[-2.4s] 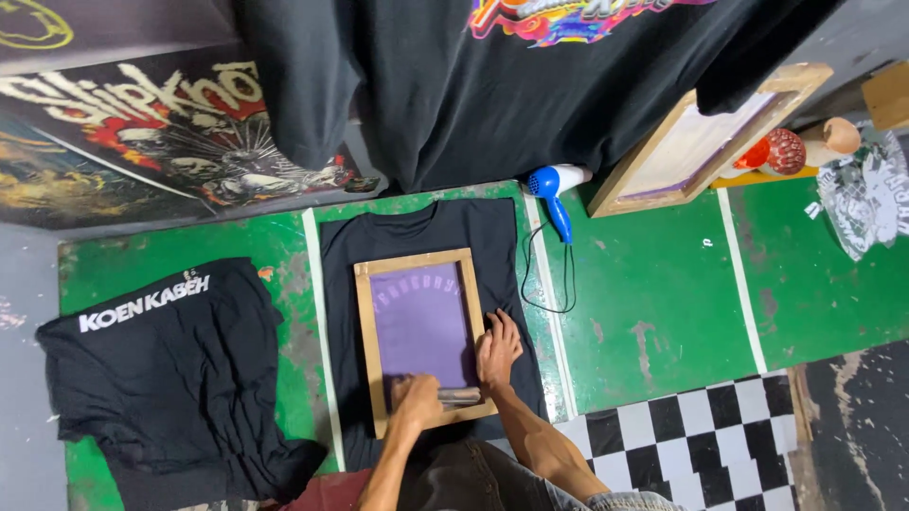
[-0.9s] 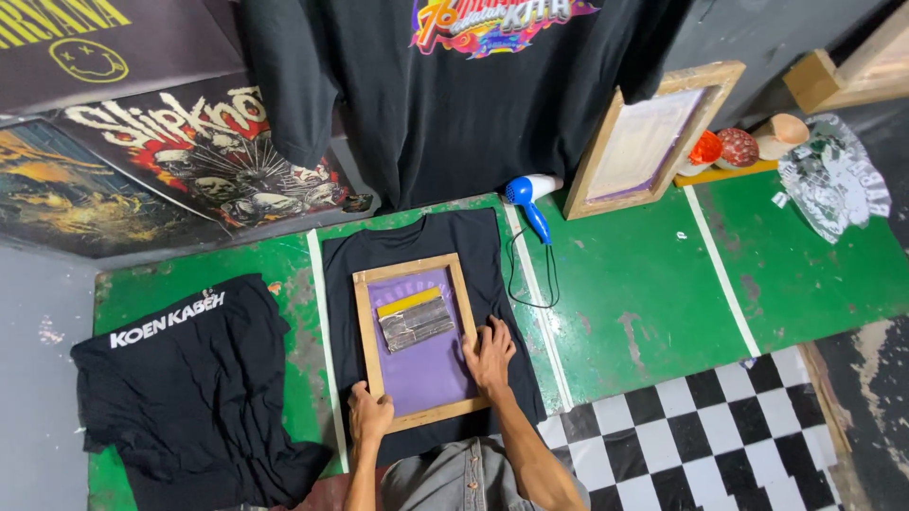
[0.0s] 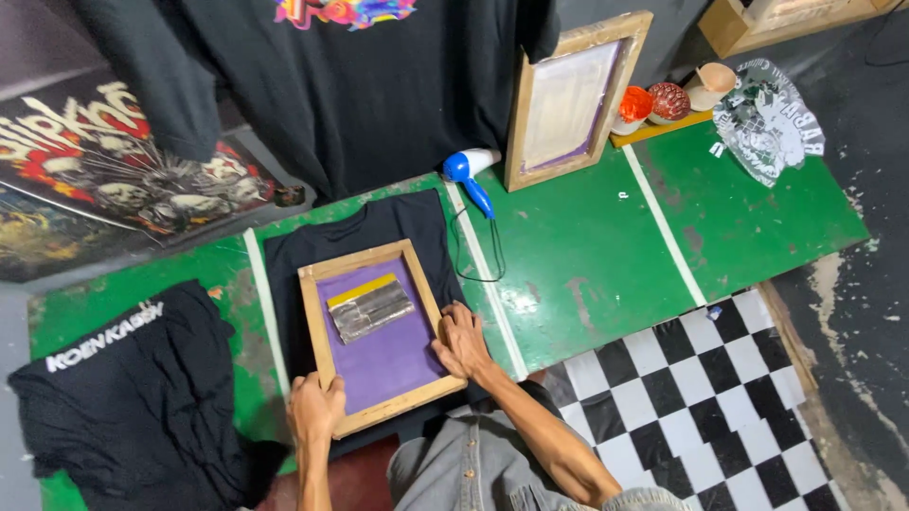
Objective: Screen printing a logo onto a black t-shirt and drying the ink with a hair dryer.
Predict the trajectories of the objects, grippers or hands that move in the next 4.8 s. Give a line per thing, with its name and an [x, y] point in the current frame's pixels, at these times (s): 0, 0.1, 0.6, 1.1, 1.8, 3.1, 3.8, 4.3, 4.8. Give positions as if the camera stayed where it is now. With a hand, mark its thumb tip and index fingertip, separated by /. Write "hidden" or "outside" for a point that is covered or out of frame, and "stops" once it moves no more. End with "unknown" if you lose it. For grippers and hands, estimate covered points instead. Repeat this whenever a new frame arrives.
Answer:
wooden screen frame with purple mesh: [381, 335] [400, 333] [543, 303] [589, 271] [582, 271] [567, 261] stops
blue and white hair dryer: [466, 172] [466, 172] [466, 172] [466, 172] [466, 172] [453, 176] [456, 232] [516, 248] [429, 357]
left hand: [336, 380]/[325, 382] [355, 379]/[341, 384] [507, 348]/[491, 350] [555, 314]/[535, 309] [555, 314]/[533, 309] [434, 327]/[430, 329] [409, 340]/[408, 334] [402, 384]/[402, 375] [420, 375]/[420, 368]
right hand: [435, 343]/[442, 326] [456, 339]/[463, 324] [595, 312]/[605, 307] [636, 289]/[645, 284] [626, 287]/[633, 277] [457, 211]/[467, 190] [468, 260]/[471, 250] [504, 265]/[510, 276] [431, 375]/[443, 372]

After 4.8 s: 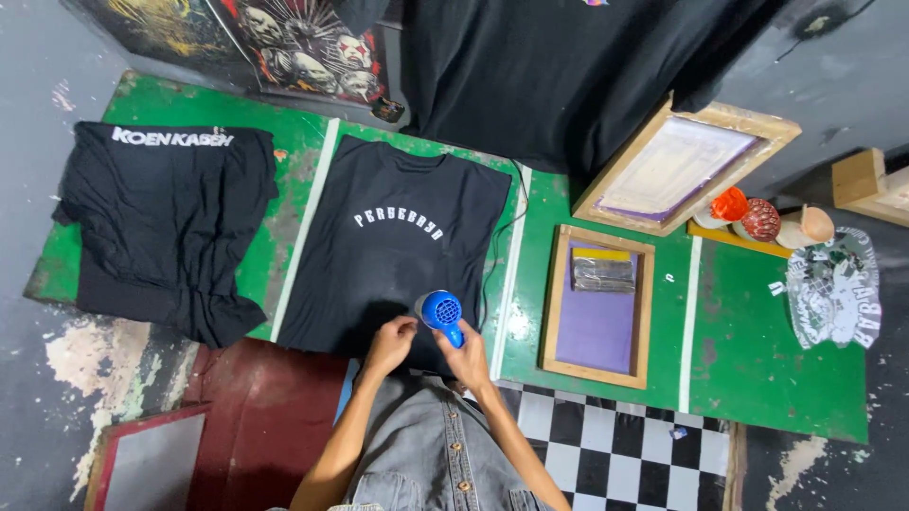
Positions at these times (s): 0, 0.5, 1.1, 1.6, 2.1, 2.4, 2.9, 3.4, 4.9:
blue and white hair dryer: [442, 312] [472, 225] [392, 234] [379, 222] [374, 235] [407, 212] [377, 227] [408, 222] [419, 157]
left hand: [414, 329]/[417, 324] [363, 299]/[368, 295] [358, 265]/[364, 252] [352, 271]/[367, 252] [360, 263]/[361, 238] [367, 245]/[371, 223] [368, 267]/[369, 235] [367, 233]/[365, 204] [370, 231]/[365, 203]
right hand: [429, 332]/[440, 335] [474, 249]/[482, 258] [400, 276]/[410, 272] [394, 264]/[408, 262] [387, 268]/[398, 281] [436, 244]/[424, 264] [395, 269]/[395, 277] [426, 268]/[417, 278] [443, 201]/[425, 216]

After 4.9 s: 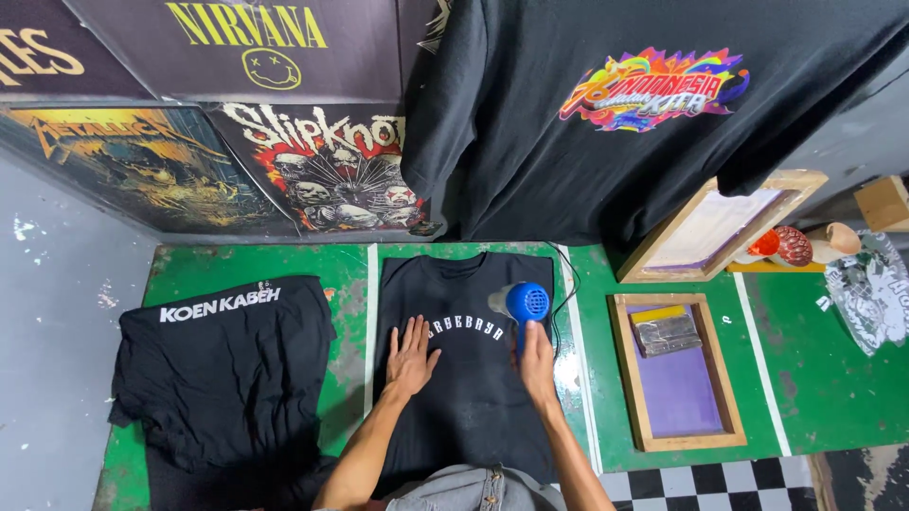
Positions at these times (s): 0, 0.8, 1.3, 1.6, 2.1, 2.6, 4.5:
blue and white hair dryer: [524, 304] [489, 290] [516, 380] [518, 322] [524, 330] [485, 355] [516, 337]
left hand: [441, 351]/[426, 322] [442, 343]/[428, 313] [458, 394]/[444, 359] [444, 357]/[423, 329] [442, 368]/[428, 334] [468, 376]/[448, 342] [455, 367]/[444, 335]
right hand: [532, 322]/[516, 338] [494, 308]/[483, 324] [525, 399]/[511, 412] [522, 344]/[509, 351] [529, 352]/[514, 359] [493, 375]/[482, 383] [520, 360]/[505, 366]

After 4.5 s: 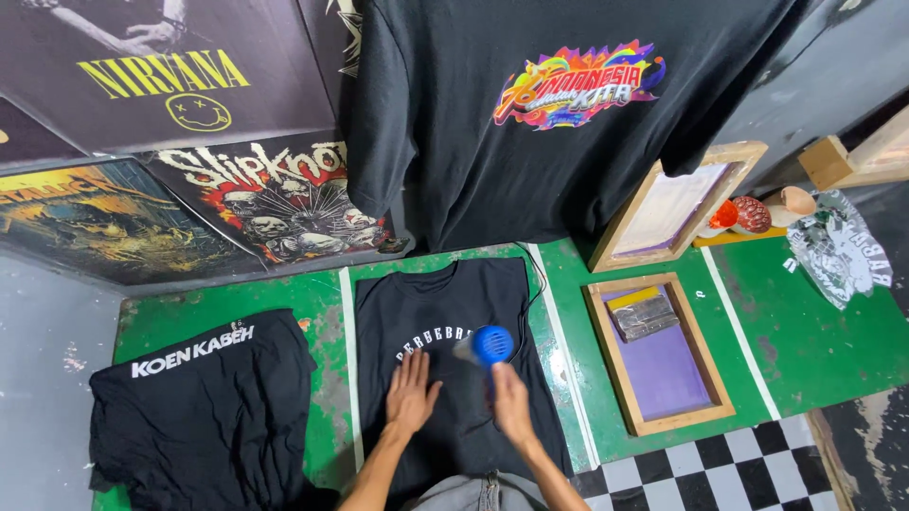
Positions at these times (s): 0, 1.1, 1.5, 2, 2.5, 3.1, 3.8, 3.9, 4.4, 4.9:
blue and white hair dryer: [491, 346] [520, 341] [467, 343] [503, 343] [522, 334] [471, 357] [477, 355] [458, 367] [589, 335] [468, 355]
left hand: [439, 383]/[423, 352] [447, 376]/[432, 342] [446, 381]/[440, 361] [450, 372]/[437, 345] [435, 356]/[433, 331] [458, 378]/[460, 352] [480, 382]/[466, 372] [479, 381]/[466, 373] [432, 346]/[427, 325] [482, 363]/[477, 347]
right hand: [497, 368]/[484, 376] [524, 361]/[510, 373] [477, 365]/[466, 374] [510, 364]/[497, 372] [529, 354]/[516, 368] [483, 376]/[477, 388] [485, 375]/[474, 388] [469, 383]/[462, 402] [590, 349]/[567, 357] [483, 365]/[477, 384]

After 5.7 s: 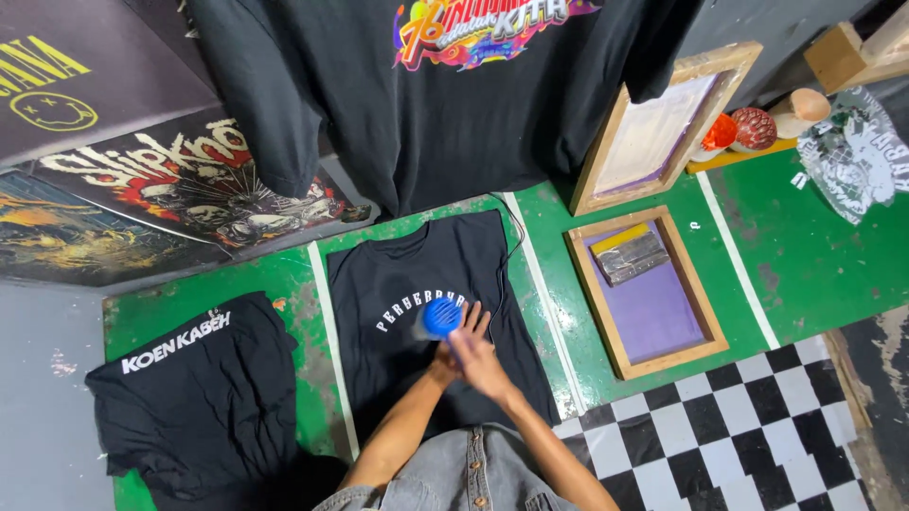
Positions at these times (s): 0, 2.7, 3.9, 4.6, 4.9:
blue and white hair dryer: [442, 319] [411, 334] [449, 313] [402, 326] [429, 314]
left hand: [476, 332]/[484, 310] [432, 327]/[452, 311] [422, 339]/[420, 314] [436, 349]/[432, 328] [425, 341]/[423, 313]
right hand: [452, 335]/[449, 351] [422, 351]/[422, 360] [453, 333]/[450, 342] [410, 341]/[410, 346] [435, 336]/[432, 346]

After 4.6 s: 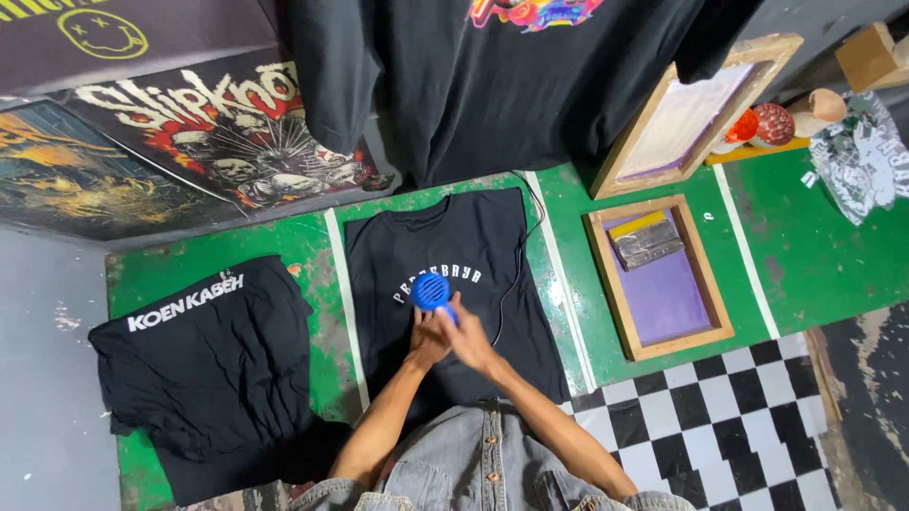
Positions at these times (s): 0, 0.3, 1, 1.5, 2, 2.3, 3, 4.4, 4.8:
blue and white hair dryer: [432, 294] [458, 283] [430, 307] [519, 270] [453, 301] [557, 277] [441, 308] [559, 262] [465, 291]
left hand: [452, 322]/[449, 301] [443, 313]/[442, 286] [444, 333]/[440, 324] [422, 311]/[408, 285] [443, 340]/[433, 316] [417, 306]/[404, 278] [444, 326]/[446, 297] [450, 301]/[441, 270] [459, 312]/[467, 307]
right hand: [440, 309]/[438, 314] [465, 305]/[460, 315] [444, 319]/[436, 335] [521, 284]/[502, 298] [463, 316]/[455, 334] [555, 290]/[534, 303] [450, 327]/[449, 331] [561, 278]/[544, 291] [477, 308]/[473, 316]

